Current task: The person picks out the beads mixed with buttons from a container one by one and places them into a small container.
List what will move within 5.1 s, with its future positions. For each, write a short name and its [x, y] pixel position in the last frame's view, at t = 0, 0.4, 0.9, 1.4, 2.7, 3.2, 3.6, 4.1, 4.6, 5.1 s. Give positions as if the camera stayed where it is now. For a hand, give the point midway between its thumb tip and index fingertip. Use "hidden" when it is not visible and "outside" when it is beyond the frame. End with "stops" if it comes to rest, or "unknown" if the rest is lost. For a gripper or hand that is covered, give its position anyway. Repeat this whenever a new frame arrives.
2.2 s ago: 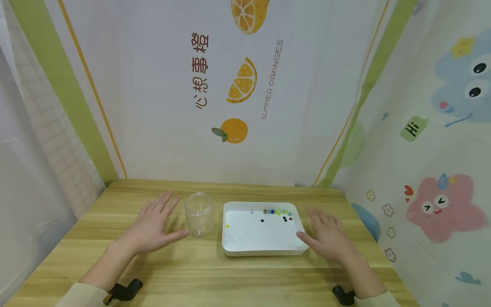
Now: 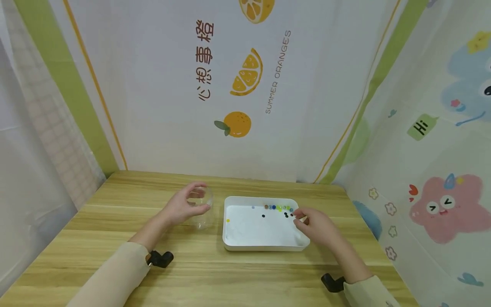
dark blue bead: [274, 207] [274, 207] [274, 207] hidden hidden hidden hidden [273, 201] [268, 203] [262, 202]
right hand: [290, 220] [280, 214] [272, 206] [268, 208] [273, 214] [273, 210] [274, 208] [269, 203] [264, 204] [258, 204]

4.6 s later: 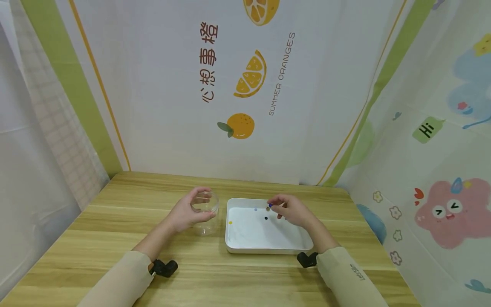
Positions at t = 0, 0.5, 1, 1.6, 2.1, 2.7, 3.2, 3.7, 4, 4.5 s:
dark blue bead: [271, 206] [265, 204] [261, 202] [258, 200] [253, 199] [249, 198] [240, 193] [225, 190] [219, 192] [211, 206]
right hand: [267, 206] [261, 206] [257, 204] [253, 202] [248, 202] [244, 199] [235, 195] [220, 193] [214, 196] [210, 201]

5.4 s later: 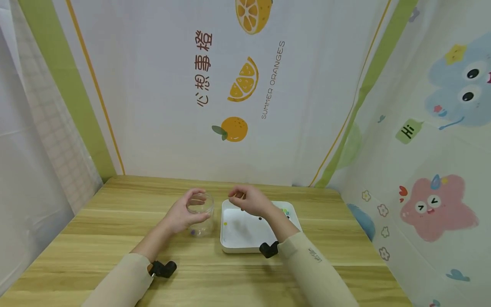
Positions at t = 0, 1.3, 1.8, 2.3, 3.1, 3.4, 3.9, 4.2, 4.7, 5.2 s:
pale blue translucent bead: hidden [267, 210] hidden hidden hidden hidden hidden hidden [266, 205] [266, 199]
right hand: [225, 200] [261, 205] [262, 209] [262, 211] [266, 219] [267, 220] [266, 216] [267, 213] [263, 208] [263, 201]

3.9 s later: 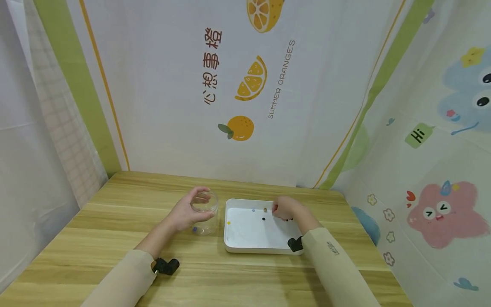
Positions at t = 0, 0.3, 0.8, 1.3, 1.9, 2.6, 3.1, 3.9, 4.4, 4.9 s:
pale blue translucent bead: hidden hidden [271, 205] [271, 200] [266, 193] [257, 189] [246, 189] [225, 191] [217, 193] [210, 197]
right hand: [270, 216] [271, 213] [268, 208] [267, 201] [261, 194] [252, 192] [242, 191] [220, 194] [214, 195] [206, 198]

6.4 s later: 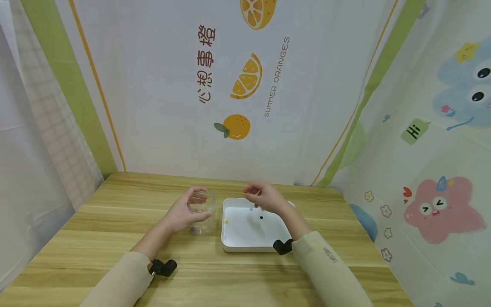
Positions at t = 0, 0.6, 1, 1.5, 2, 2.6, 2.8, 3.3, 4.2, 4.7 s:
yellow bead: [276, 209] [276, 209] [276, 209] hidden hidden hidden hidden hidden hidden [264, 206]
right hand: [241, 197] [259, 201] [273, 207] [278, 215] [275, 215] [273, 216] [272, 217] [272, 218] [268, 213] [261, 208]

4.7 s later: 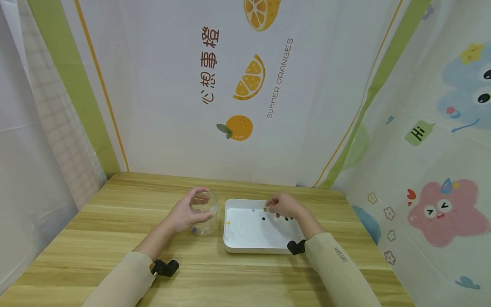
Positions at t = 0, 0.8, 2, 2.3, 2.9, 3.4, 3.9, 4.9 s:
yellow bead: [266, 207] [259, 206] [248, 193] [243, 190] [235, 189] [229, 190] [224, 195] [214, 198]
right hand: [264, 209] [256, 207] [243, 194] [239, 192] [230, 190] [225, 191] [219, 197] [211, 200]

